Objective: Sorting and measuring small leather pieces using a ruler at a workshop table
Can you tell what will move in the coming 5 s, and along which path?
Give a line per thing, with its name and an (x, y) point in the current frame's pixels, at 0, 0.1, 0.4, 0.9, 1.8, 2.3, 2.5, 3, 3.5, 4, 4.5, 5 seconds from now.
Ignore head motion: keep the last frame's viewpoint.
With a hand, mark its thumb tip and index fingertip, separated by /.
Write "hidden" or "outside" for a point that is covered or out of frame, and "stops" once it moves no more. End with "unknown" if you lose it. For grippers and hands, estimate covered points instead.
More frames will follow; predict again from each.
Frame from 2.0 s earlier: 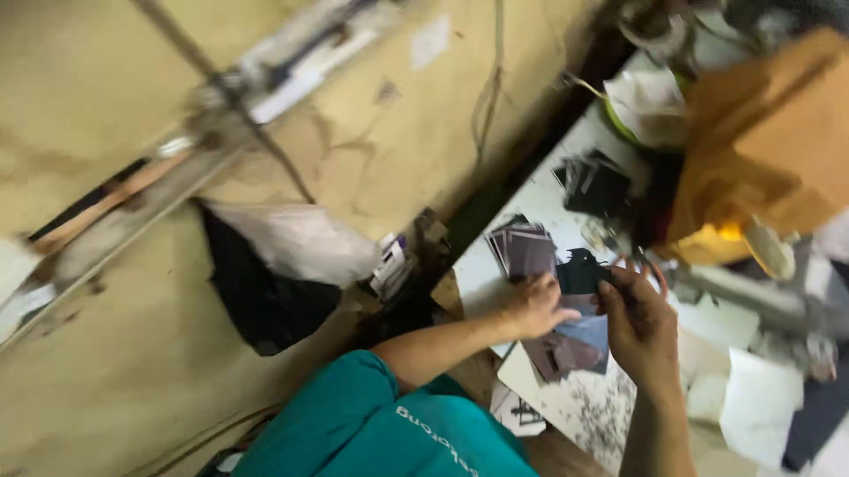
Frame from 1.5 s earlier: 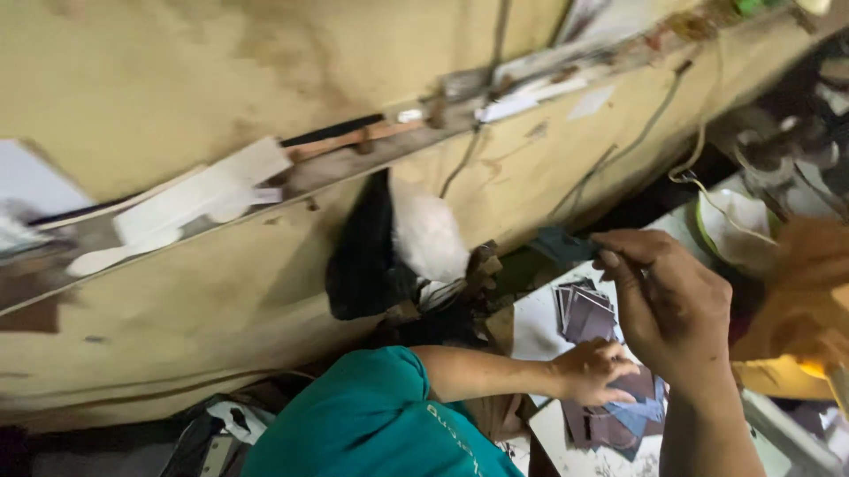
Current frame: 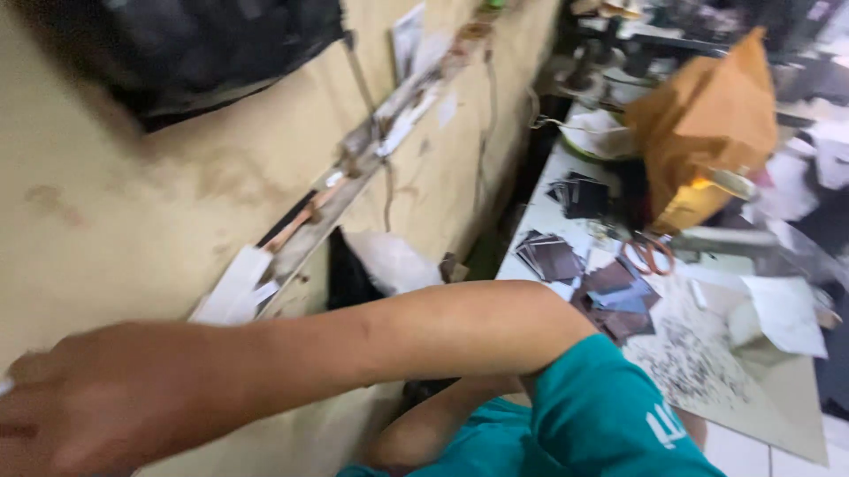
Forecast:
large brown leather rectangle: (616, 299) (616, 299) (616, 299) (616, 299) (616, 299) (624, 318) (620, 321) (615, 328) (637, 337) (670, 359) stops
glossy blue-gray strip: (620, 295) (620, 295) (620, 295) (622, 299) (627, 305) (610, 302) (609, 301) (611, 307) (593, 296) (598, 301) (614, 286) (608, 287)
small notched brown leather piece: hidden hidden hidden hidden (618, 339) (612, 334) (611, 336) (611, 341) (607, 333) (618, 330) (652, 330) (645, 335)
left hand: (586, 397)/(588, 380) (585, 402)/(585, 390) (589, 399)/(584, 396) (621, 348)/(619, 353) (603, 330)/(595, 304) (582, 315)/(578, 302) (586, 322)/(582, 302) (591, 320)/(587, 311) (580, 312)/(581, 306) (587, 310)/(583, 303) (598, 302)/(596, 292) (634, 311)/(629, 284)
right hand: (44, 462)/(42, 449) (102, 430)/(105, 415) (278, 339)/(243, 309) (639, 287)/(640, 296) (637, 347)/(646, 332) (654, 341)/(657, 330) (656, 338)/(659, 325) (638, 329)/(651, 316) (670, 334)/(670, 332) (705, 349)/(740, 328) (667, 333)/(664, 333) (660, 339)/(656, 336)

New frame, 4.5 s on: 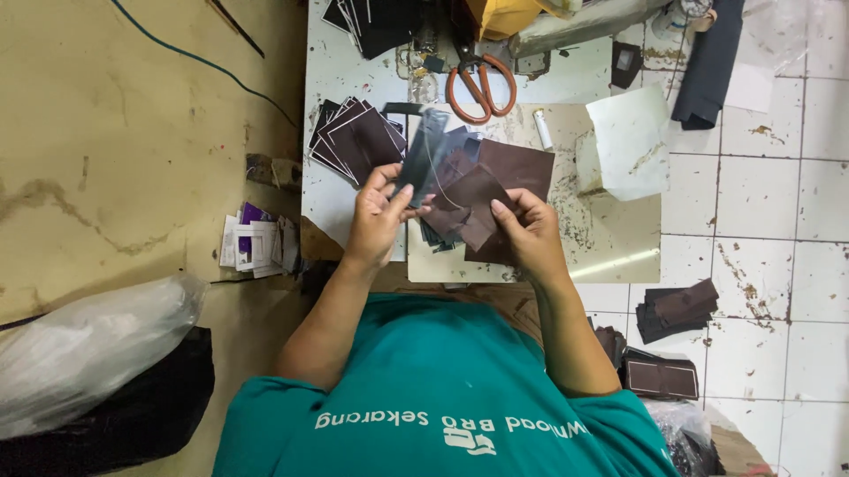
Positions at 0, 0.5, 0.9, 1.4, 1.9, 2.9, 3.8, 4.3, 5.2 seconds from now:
small notched brown leather piece: (472, 204) (463, 219) (422, 213) (429, 216) (421, 214) (382, 196) (399, 190) (409, 204) (405, 206)
steel ruler: hidden hidden hidden hidden hidden (467, 11) (513, 177) (507, 235) (510, 236)
left hand: (409, 185)/(407, 167) (441, 200)/(428, 164) (424, 199)/(427, 201) (429, 198)/(435, 204) (422, 200)/(424, 207) (353, 182)/(340, 215) (374, 193)/(383, 177) (384, 212)/(396, 193) (371, 229)/(382, 215)
right hand: (489, 202)/(487, 200) (479, 218)/(477, 212) (467, 191)/(465, 183) (443, 209)/(450, 211) (461, 162)/(462, 153) (503, 37)/(491, 23) (495, 214)/(491, 211) (486, 231)/(488, 217) (488, 228)/(491, 219)

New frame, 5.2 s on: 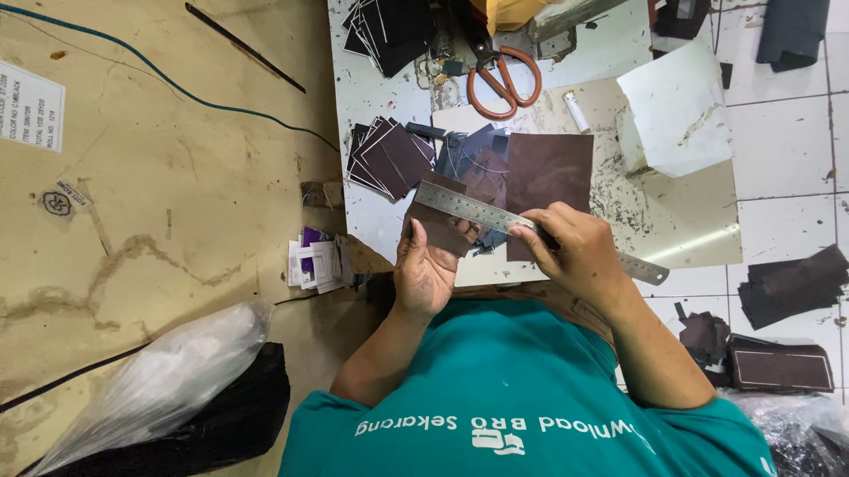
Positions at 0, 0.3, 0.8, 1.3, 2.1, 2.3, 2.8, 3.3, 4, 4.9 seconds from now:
small notched brown leather piece: (442, 212) (444, 211) (461, 253) (464, 263) (461, 253) (455, 228) (444, 204) (447, 214) (451, 219) (453, 204)
steel ruler: (541, 232) (540, 232) (549, 235) (554, 239) (553, 236) (548, 232) (540, 241) (523, 252) (535, 251) (508, 273)
left hand: (412, 238)/(421, 223) (411, 233)/(426, 218) (397, 209)/(467, 222) (398, 210)/(473, 242) (426, 209)/(464, 221) (400, 200)/(463, 201) (376, 213)/(438, 188) (380, 223)/(443, 197) (389, 238)/(442, 208) (373, 232)/(434, 192)
right hand: (517, 227)/(519, 217) (518, 225)/(521, 219) (543, 221)/(551, 226) (534, 230)/(546, 232) (539, 223)/(547, 231) (553, 216)/(555, 228) (551, 229)/(552, 241) (525, 240)/(529, 250) (523, 237)/(529, 247) (496, 264)/(504, 269)

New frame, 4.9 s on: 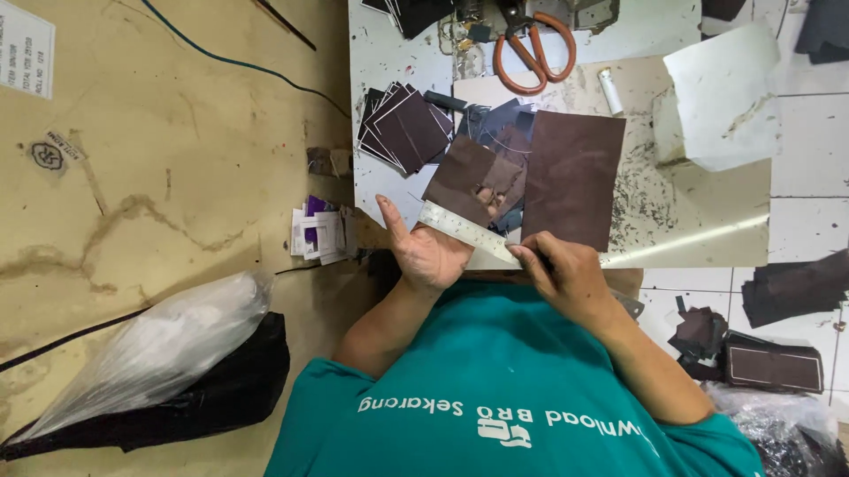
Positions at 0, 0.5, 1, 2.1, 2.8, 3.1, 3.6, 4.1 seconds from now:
small notched brown leather piece: (472, 182) (470, 182) (469, 182) (468, 183) (465, 180) (407, 157) (424, 169) (405, 139)
steel ruler: (531, 261) (525, 258) (524, 258) (524, 257) (522, 256) (536, 185) (542, 216) (542, 216)
left hand: (386, 205)/(453, 166) (382, 204)/(455, 168) (383, 203)/(454, 168) (385, 203)/(455, 166) (381, 203)/(449, 169) (398, 165)/(406, 153) (422, 159)/(415, 145) (404, 132)/(389, 134)
right hand: (513, 248)/(521, 254) (509, 242)/(515, 251) (508, 243)/(514, 252) (505, 242)/(514, 251) (503, 241)/(513, 251) (548, 184)/(547, 183) (537, 73)/(551, 48) (527, 75)/(540, 35)

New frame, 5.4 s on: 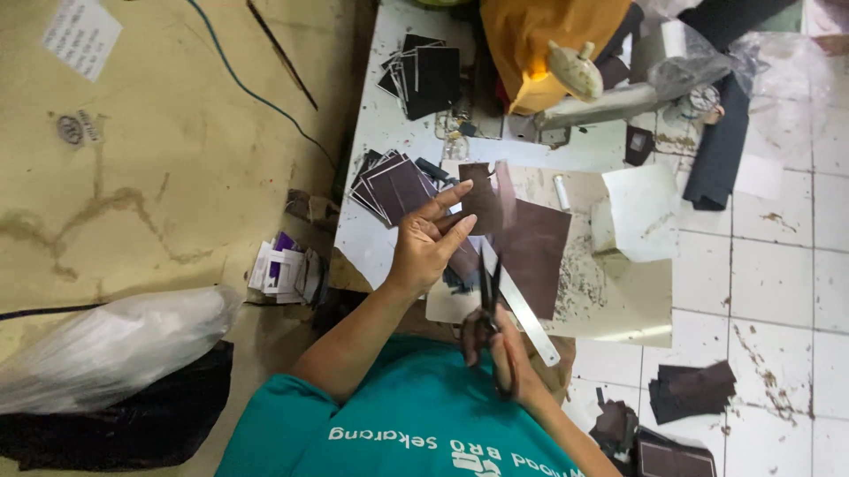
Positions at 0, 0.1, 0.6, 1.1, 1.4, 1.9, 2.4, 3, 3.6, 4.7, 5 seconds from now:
small notched brown leather piece: (480, 199) (486, 204) (492, 217) (493, 219) (496, 217) (498, 230) (493, 227) (494, 239) (492, 246) (469, 127) (476, 127)
orange-handled scissors: (488, 315) (492, 315) (495, 292) (494, 292) (494, 291) (498, 289) (494, 289) (499, 287) (501, 287) (534, 291) (542, 290)
left hand: (474, 218)/(468, 181) (479, 225)/(473, 187) (475, 243)/(471, 204) (478, 248)/(474, 207) (479, 247)/(474, 206) (479, 259)/(480, 217) (478, 256)/(476, 214) (475, 270)/(478, 232) (475, 275)/(479, 240) (462, 132)/(429, 96) (484, 239)/(489, 214)
right hand: (496, 338)/(459, 321) (505, 332)/(464, 316) (488, 314)/(472, 304) (483, 315)/(474, 301) (482, 317)/(473, 303) (488, 307)/(475, 294) (484, 312)/(473, 298) (491, 309)/(476, 296) (493, 303)/(476, 301) (533, 304)/(515, 296) (538, 294)/(521, 292)

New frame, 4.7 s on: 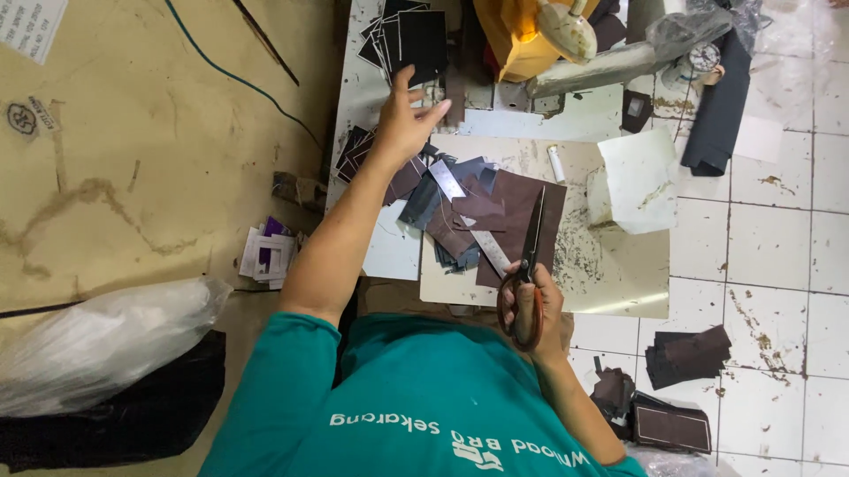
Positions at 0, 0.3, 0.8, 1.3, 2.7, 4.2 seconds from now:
orange-handled scissors: (527, 269) (535, 269) (533, 277) (493, 293) (492, 280) (497, 273)
brown leather offcut: (478, 212) (485, 208) (505, 187) (513, 176) (509, 197) (520, 226)
left hand: (448, 105)/(411, 67) (476, 217)/(481, 190) (488, 193)/(488, 181) (480, 187)/(490, 157) (480, 208)/(483, 166) (488, 236)/(498, 186)
right hand: (526, 283)/(508, 274) (532, 272)/(514, 270) (531, 284)/(511, 278) (488, 308)/(468, 296) (483, 299)/(478, 283) (487, 291)/(481, 273)

